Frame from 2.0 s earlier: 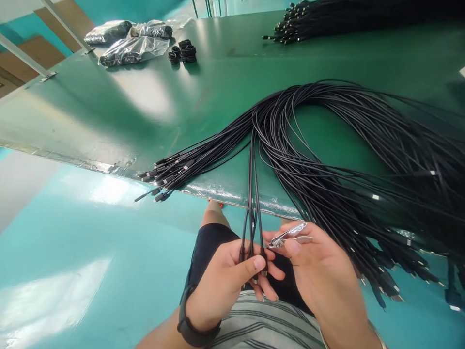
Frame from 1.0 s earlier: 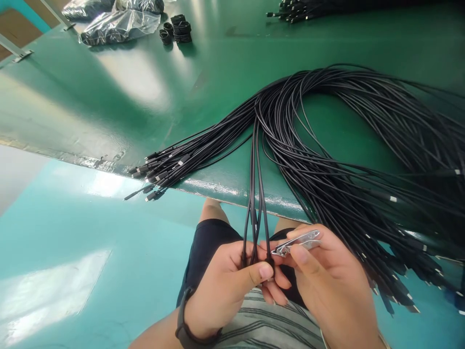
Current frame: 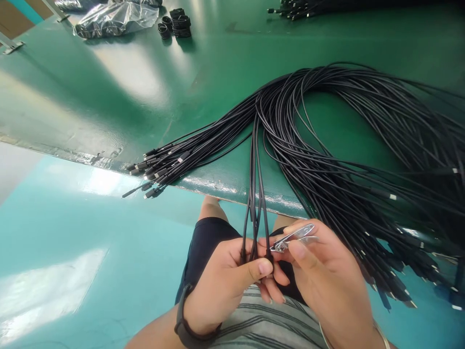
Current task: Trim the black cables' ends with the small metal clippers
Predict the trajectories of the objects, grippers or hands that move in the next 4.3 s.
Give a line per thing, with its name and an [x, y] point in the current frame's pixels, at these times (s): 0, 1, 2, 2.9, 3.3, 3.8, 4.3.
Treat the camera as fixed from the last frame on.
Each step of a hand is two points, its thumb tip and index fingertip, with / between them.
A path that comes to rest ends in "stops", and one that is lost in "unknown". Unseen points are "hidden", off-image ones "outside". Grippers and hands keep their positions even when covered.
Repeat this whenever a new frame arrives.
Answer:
small metal nail clippers: [292, 238] [289, 245] [333, 294] [299, 254] [301, 253] [306, 263] [303, 263]
left hand: [275, 260]/[279, 265] [285, 264]/[271, 263] [288, 275]/[276, 280] [282, 269]/[270, 273] [286, 273]/[271, 276] [297, 287]/[258, 275] [299, 286]/[260, 275]
right hand: [289, 237]/[286, 238] [284, 245]/[287, 246] [332, 296]/[329, 283] [295, 256]/[293, 252] [297, 253]/[296, 252] [300, 265]/[295, 265] [296, 259]/[292, 264]

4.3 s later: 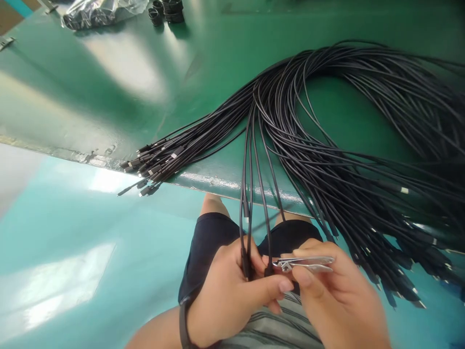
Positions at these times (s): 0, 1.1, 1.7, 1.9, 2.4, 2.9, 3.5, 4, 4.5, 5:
small metal nail clippers: [302, 264] [329, 275] [289, 242] [292, 241] [296, 248] [292, 257] [299, 251] [292, 259] [294, 253] [283, 272]
small bunch of black cables: [252, 213] [256, 207] [259, 210] [260, 211] [256, 213] [256, 212] [247, 213] [250, 216] [252, 218] [265, 219]
left hand: [298, 286]/[257, 274] [265, 258]/[273, 239] [268, 260]/[282, 260] [274, 258]/[275, 261] [277, 270]/[272, 272] [279, 274]/[274, 281] [281, 274]/[253, 268] [279, 275]/[266, 281] [284, 276]/[271, 279] [285, 298]/[281, 283]
right hand: [295, 259]/[291, 264] [298, 275]/[297, 250] [283, 244]/[282, 235] [287, 243]/[286, 233] [290, 247]/[287, 241] [286, 256]/[285, 257] [293, 247]/[289, 247] [286, 257]/[285, 255] [290, 252]/[287, 249] [278, 284]/[271, 272]

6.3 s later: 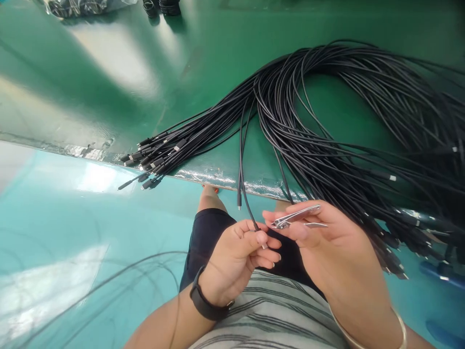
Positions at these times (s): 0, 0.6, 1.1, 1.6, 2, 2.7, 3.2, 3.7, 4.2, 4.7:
small metal nail clippers: [295, 217] [283, 222] [291, 217] [286, 225] [286, 227] [282, 198] [279, 177] stops
small bunch of black cables: [246, 199] [258, 195] [251, 196] [257, 196] [258, 196] hidden hidden hidden hidden hidden
black cable: [240, 174] [240, 174] [240, 174] [240, 174] [240, 174] [240, 169] [251, 158] [251, 157] [248, 163] [253, 160]
left hand: [273, 231]/[268, 236] [276, 242]/[265, 245] [264, 237]/[281, 242] [281, 240]/[270, 250] [280, 239]/[267, 247] [234, 196]/[247, 202] [262, 193]/[253, 200] [263, 193]/[256, 199] [271, 197]/[251, 206] [261, 195]/[276, 200]
right hand: [288, 219]/[292, 213] [279, 223]/[278, 222] [289, 212]/[286, 213] [275, 226]/[277, 223] [274, 222]/[275, 224] unknown

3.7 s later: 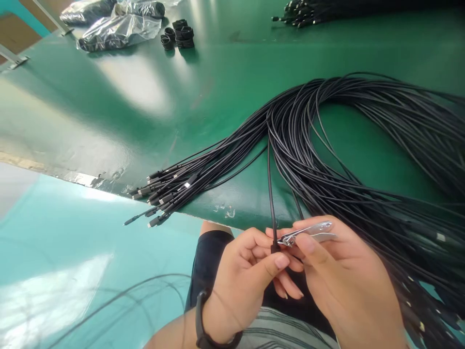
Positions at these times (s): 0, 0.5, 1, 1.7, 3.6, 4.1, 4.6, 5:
small metal nail clippers: [304, 234] [305, 235] [306, 233] [323, 237] hidden hidden [377, 243] [374, 325]
black cable: [272, 207] [268, 210] [274, 210] [281, 210] hidden hidden hidden hidden
left hand: [287, 253]/[278, 256] [295, 256]/[271, 260] [284, 254]/[302, 260] [288, 266]/[292, 281] unknown
right hand: [296, 233]/[296, 230] [296, 233]/[297, 230] [297, 229]/[295, 231] [312, 236]/[310, 234] unknown

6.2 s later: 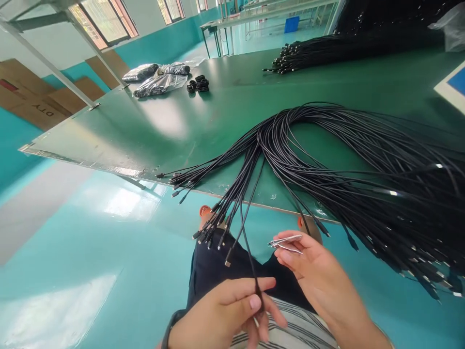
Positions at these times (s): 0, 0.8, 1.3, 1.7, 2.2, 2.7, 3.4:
small metal nail clippers: [285, 242] [298, 261] [301, 258] [298, 257] [305, 258] [299, 263] [307, 275]
black cable: [248, 250] [260, 234] [268, 234] [252, 242] [255, 241] [262, 238] [264, 241]
left hand: [262, 289]/[277, 283] [278, 279]/[284, 300] [287, 286]/[285, 292] [286, 284]/[289, 283] [281, 275]/[273, 279] [285, 279]/[273, 284] [275, 285]/[278, 292]
right hand: [280, 245]/[279, 236] [290, 260]/[286, 258] [294, 257]/[291, 256] [296, 255]/[293, 253] [301, 259]/[296, 256] [294, 264]/[290, 262] [303, 287]/[302, 271]

